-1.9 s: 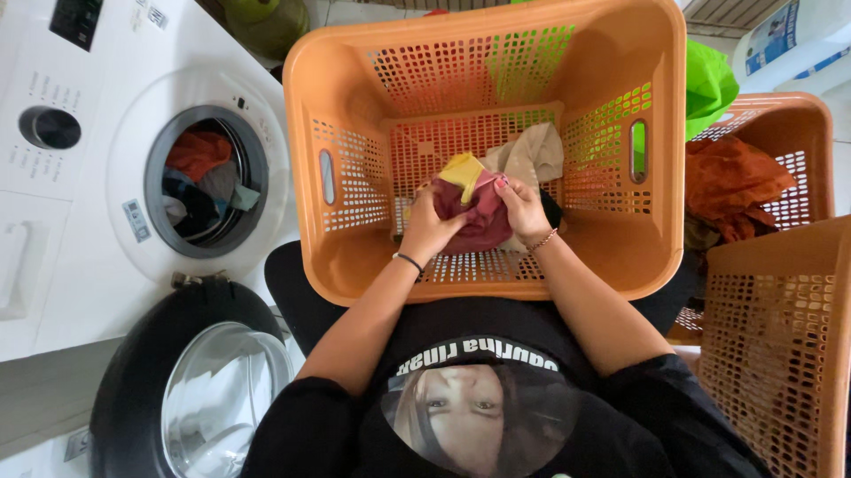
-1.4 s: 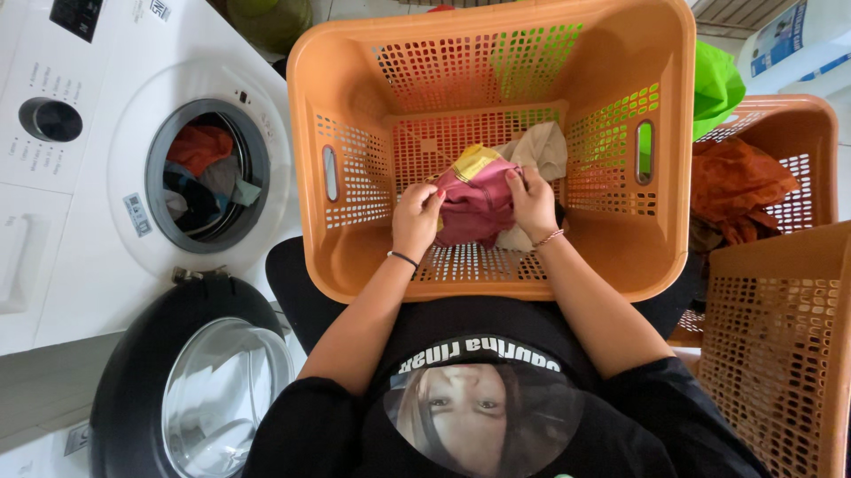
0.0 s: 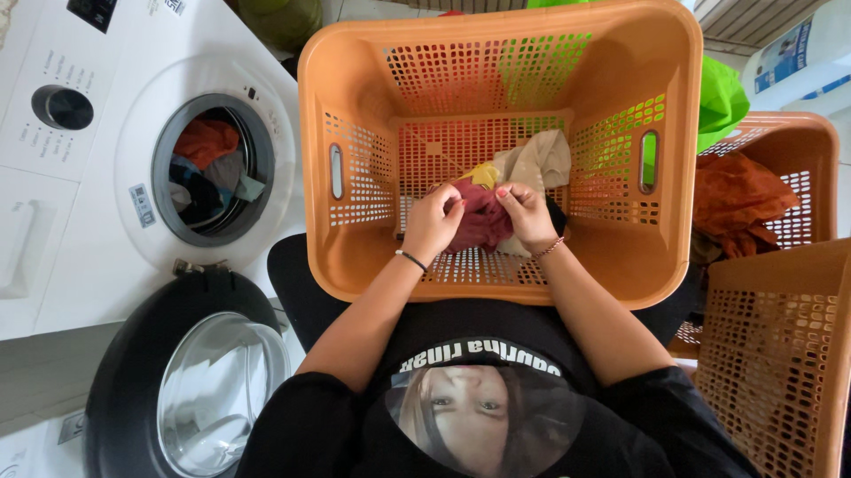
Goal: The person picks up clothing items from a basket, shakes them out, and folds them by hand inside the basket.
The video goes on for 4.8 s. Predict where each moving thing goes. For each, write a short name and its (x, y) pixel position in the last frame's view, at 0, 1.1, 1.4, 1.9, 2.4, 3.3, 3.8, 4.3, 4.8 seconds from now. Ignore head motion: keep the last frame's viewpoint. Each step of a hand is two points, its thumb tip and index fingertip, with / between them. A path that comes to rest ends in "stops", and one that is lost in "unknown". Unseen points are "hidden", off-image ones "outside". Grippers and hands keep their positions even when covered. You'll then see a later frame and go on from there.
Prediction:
pink and yellow shirt: (479, 212) (461, 207) (461, 210) (461, 212) (468, 205) (472, 204) (474, 207) stops
left hand: (464, 203)/(457, 201) (435, 182)/(434, 178) (447, 184)/(447, 181) (447, 186)/(448, 180) (465, 208)/(456, 175) (486, 216)/(475, 197) (448, 190)/(454, 192) (476, 228)/(462, 184) (448, 216)/(458, 198)
right hand: (501, 192)/(496, 199) (475, 212)/(471, 197) (473, 216)/(472, 207) (472, 215)/(471, 209) (487, 203)/(487, 199) (496, 200)/(493, 199) (469, 225)/(471, 198) (492, 201)/(485, 206) (500, 192)/(491, 183)

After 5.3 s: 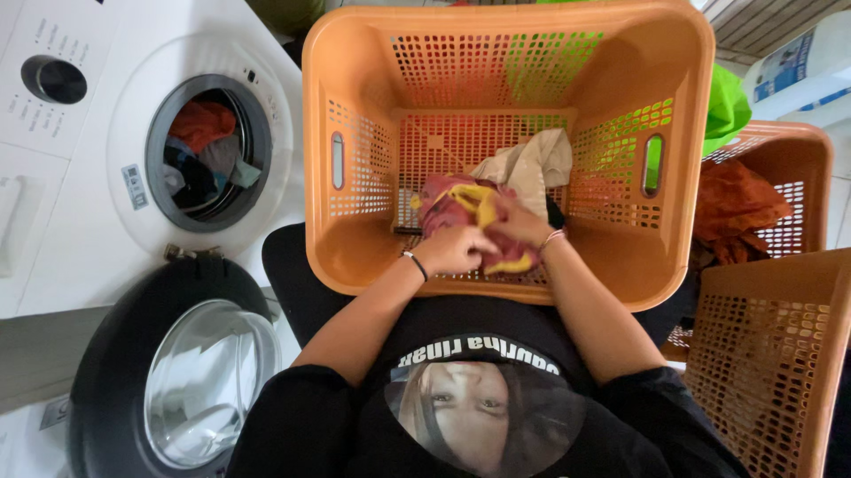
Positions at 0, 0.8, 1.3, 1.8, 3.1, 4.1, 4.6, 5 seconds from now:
pink and yellow shirt: (475, 219) (474, 200) (464, 212) (472, 215) (465, 185) (442, 168) (459, 182) (457, 178)
left hand: (475, 259)/(493, 252) (408, 159)/(418, 162) (447, 191)/(433, 187) (455, 205)/(445, 177) (427, 180)/(427, 181) (416, 149)/(425, 123) (393, 159)/(361, 136) (441, 196)/(441, 184)
right hand: (486, 229)/(481, 204) (541, 183)/(540, 173) (489, 187)/(482, 191) (493, 194)/(484, 194) (510, 187)/(506, 170) (507, 182)/(508, 172) (523, 179)/(515, 179) (465, 225)/(462, 207)

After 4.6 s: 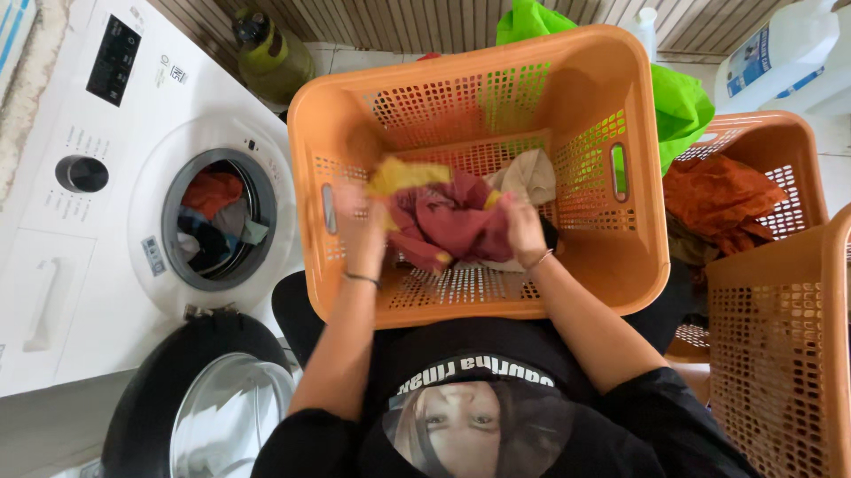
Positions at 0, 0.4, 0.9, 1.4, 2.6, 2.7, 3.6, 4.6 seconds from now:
pink and yellow shirt: (443, 212) (438, 209) (427, 229) (423, 210) (415, 189) (435, 208) (476, 220) (441, 216)
left hand: (376, 200)/(345, 184) (427, 228)/(426, 217) (380, 200)/(390, 192) (338, 194)/(343, 189) (331, 180)/(337, 169) (358, 199)/(370, 193) (433, 239)/(431, 193) (427, 234)/(416, 206)
right hand: (504, 202)/(497, 203) (450, 252)/(445, 236) (465, 234)/(466, 218) (534, 184)/(529, 182) (499, 216)/(489, 196) (489, 261)/(477, 247) (498, 228)/(494, 216) (496, 212)/(512, 162)

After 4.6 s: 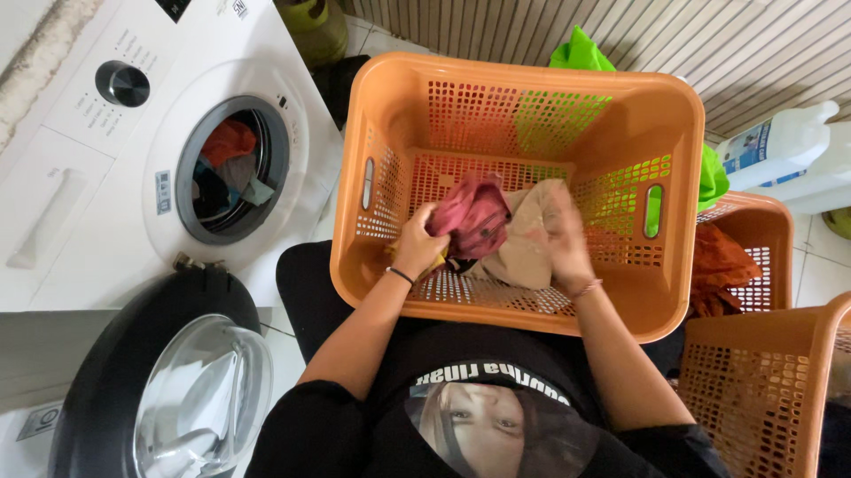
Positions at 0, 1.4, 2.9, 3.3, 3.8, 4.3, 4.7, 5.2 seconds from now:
pink and yellow shirt: (465, 219) (346, 149) hidden hidden hidden hidden hidden hidden
cream garment with black trim: (527, 239) (527, 239) (527, 239) (527, 239) (527, 239) (526, 241) (530, 233) (501, 232)
orange plastic laundry basket: (516, 195) (530, 185) (515, 197) (533, 191) (533, 198) (534, 201) (532, 201) (531, 194)
left hand: (447, 233)/(442, 205) (355, 195)/(304, 144) (305, 155)/(318, 151) (366, 178)/(349, 147) (368, 182)/(355, 147) (368, 186)/(355, 151) (366, 188)/(346, 152) (512, 254)/(508, 216)
right hand: (526, 227)/(549, 183) (491, 308)/(477, 281) (492, 307)/(487, 288) (494, 323)/(489, 301) (519, 258)/(526, 233) (539, 280)/(552, 254) (535, 240)/(527, 232) (542, 227)/(533, 207)

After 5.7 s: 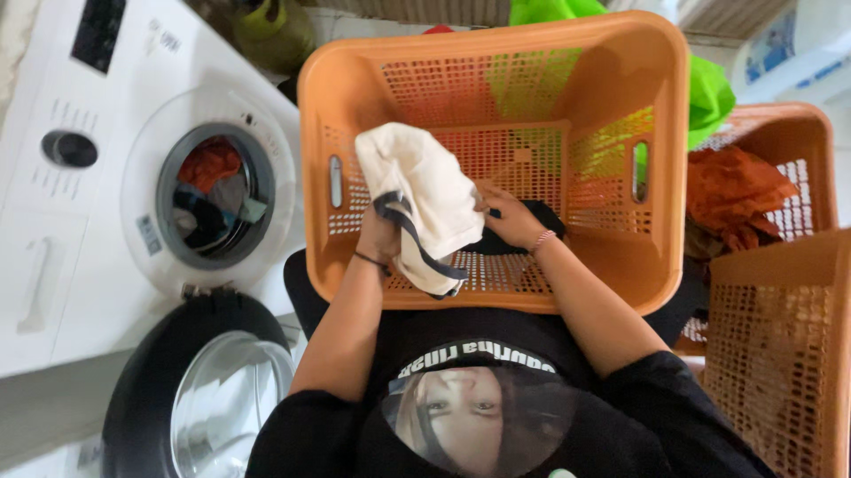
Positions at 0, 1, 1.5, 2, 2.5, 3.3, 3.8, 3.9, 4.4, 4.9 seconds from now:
cream garment with black trim: (420, 206) (453, 215) (503, 201) (466, 186) (464, 199) (472, 220) (475, 220) (465, 214) (476, 237) (483, 230)
left hand: (403, 193)/(412, 192) (480, 210)/(483, 200) (436, 188)/(437, 174) (339, 179)/(339, 162) (347, 171)/(353, 171) (463, 195)/(469, 188) (403, 195)/(410, 190) (388, 179)/(395, 172) (477, 253)/(478, 201) (467, 219)/(456, 212)
right hand: (482, 219)/(477, 210) (489, 206)/(496, 200) (560, 170)/(555, 165) (585, 177)/(578, 157) (576, 170)/(575, 163) (507, 215)/(493, 191) (543, 181)/(532, 175) (529, 184)/(518, 177) (496, 230)/(487, 232) (513, 204)/(503, 202)

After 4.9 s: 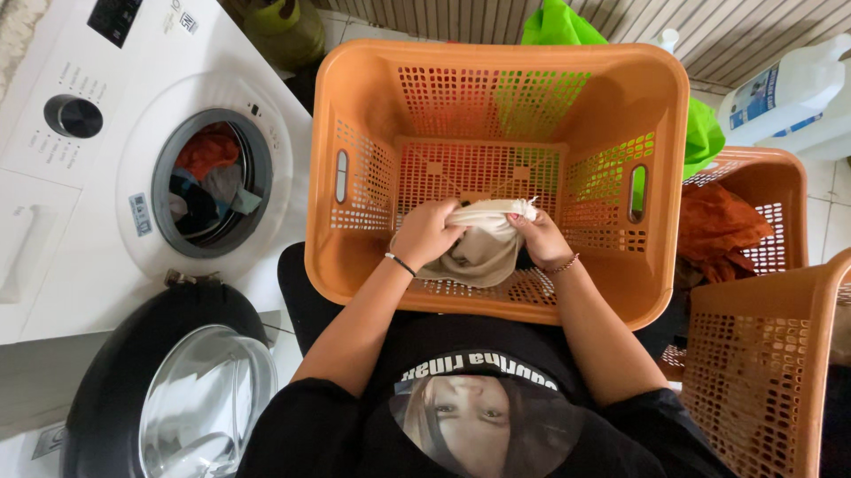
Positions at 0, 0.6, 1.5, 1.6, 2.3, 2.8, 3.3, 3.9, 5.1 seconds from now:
cream garment with black trim: (479, 239) (473, 231) (487, 235) (486, 234) (465, 233) (447, 227) (452, 228) (458, 230) (491, 244)
left hand: (466, 226)/(456, 218) (479, 204)/(471, 194) (458, 251)/(470, 227) (459, 249)/(469, 230) (415, 193)/(419, 201) (430, 195)/(431, 199) (436, 194)/(439, 200) (450, 200)/(452, 203) (470, 236)/(465, 209)
right hand: (510, 215)/(500, 213) (470, 250)/(465, 238) (505, 212)/(488, 210) (505, 213)/(487, 212) (505, 217)/(508, 215) (465, 263)/(460, 239) (479, 240)/(484, 212) (475, 240)/(474, 223) (500, 224)/(488, 226)

